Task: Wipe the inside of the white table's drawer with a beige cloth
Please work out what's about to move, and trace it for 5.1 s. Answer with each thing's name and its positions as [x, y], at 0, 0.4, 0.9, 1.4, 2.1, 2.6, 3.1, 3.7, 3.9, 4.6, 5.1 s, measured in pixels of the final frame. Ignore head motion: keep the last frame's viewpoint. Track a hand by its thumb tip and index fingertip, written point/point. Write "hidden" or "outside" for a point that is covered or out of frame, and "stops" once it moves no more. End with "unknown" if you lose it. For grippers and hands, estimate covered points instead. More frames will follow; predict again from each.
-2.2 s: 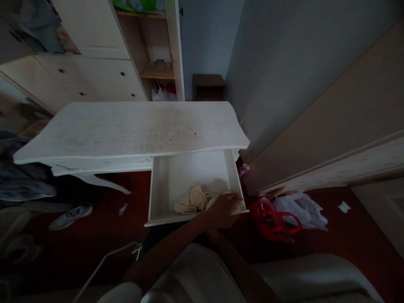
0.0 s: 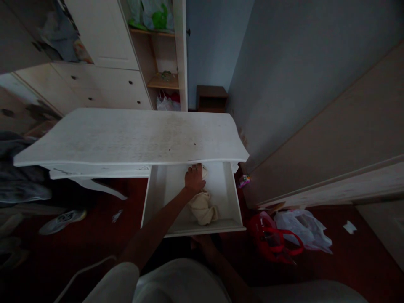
beige cloth: [201, 200] [181, 196] [181, 200] [182, 201] [200, 200] [204, 198] [203, 200] [203, 199] [203, 202] [194, 210] [167, 209]
left hand: [201, 180]/[199, 164] [177, 181]/[176, 167] [176, 178]/[170, 169] [181, 175]/[175, 169] [217, 178]/[216, 169] [222, 177]/[224, 170] [223, 180]/[225, 171] [219, 187]/[226, 182] [220, 198]/[227, 193] [209, 220]/[217, 222] [176, 219]/[181, 204]

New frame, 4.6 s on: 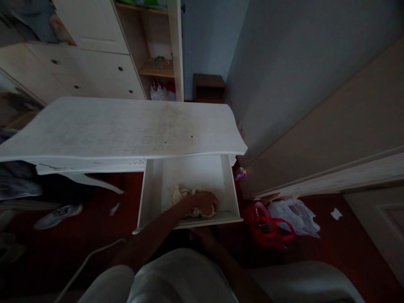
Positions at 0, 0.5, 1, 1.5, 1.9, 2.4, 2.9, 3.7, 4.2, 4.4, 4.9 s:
beige cloth: [193, 203] [165, 203] [171, 202] [172, 188] [174, 177] [180, 176] [205, 175] [215, 176] [216, 190] [217, 194] [219, 190]
left hand: [208, 212]/[215, 214] [174, 212]/[179, 197] [179, 212]/[173, 193] [184, 192]/[181, 182] [181, 176]/[179, 172] [186, 176]/[187, 171] [210, 177]/[211, 172] [221, 184]/[221, 179] [222, 201]/[226, 191] [221, 194]/[218, 176] [228, 203]/[219, 175]

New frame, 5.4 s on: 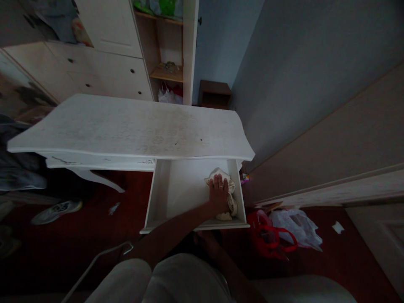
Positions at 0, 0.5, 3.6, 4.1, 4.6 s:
beige cloth: [223, 194] [213, 179] [196, 180] [213, 180] [220, 176]
left hand: [232, 201]/[226, 180] [221, 186]/[218, 168] [205, 181]/[197, 166] [222, 184]/[218, 168] [226, 183]/[228, 170]

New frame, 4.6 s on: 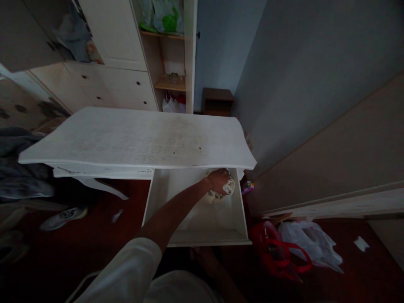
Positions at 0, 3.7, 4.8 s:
beige cloth: [221, 185] [219, 203] [174, 141]
left hand: [227, 193]/[229, 178] [220, 213]/[224, 190] [151, 145]/[157, 145]

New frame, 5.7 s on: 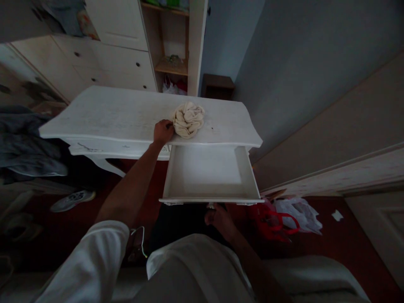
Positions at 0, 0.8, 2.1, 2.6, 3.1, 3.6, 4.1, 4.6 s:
beige cloth: [188, 120] [188, 120] [188, 120] [188, 120] [185, 122] [193, 144] [191, 162] [177, 160]
white table drawer: [211, 175] [209, 163] [207, 151] [204, 147] stops
right hand: [214, 203]/[207, 209] [213, 175]/[209, 180] [210, 148]/[206, 150] [207, 143]/[205, 142] [177, 133]/[173, 110] [188, 147]/[183, 135] [191, 164]/[189, 152] [171, 166]/[166, 155]

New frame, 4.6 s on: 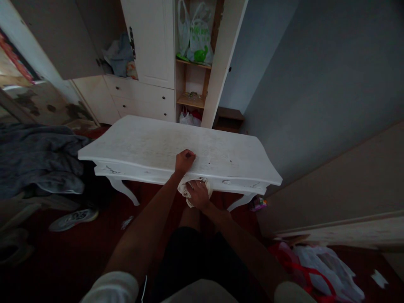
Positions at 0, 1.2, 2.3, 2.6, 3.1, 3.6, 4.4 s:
beige cloth: [194, 189] [210, 192] [229, 194] [252, 197] [229, 199] [223, 198] [215, 196]
right hand: [187, 196]/[185, 183] [208, 193]/[212, 182] [229, 194]/[227, 185] [249, 194]/[249, 187] [231, 192]/[236, 188] unknown

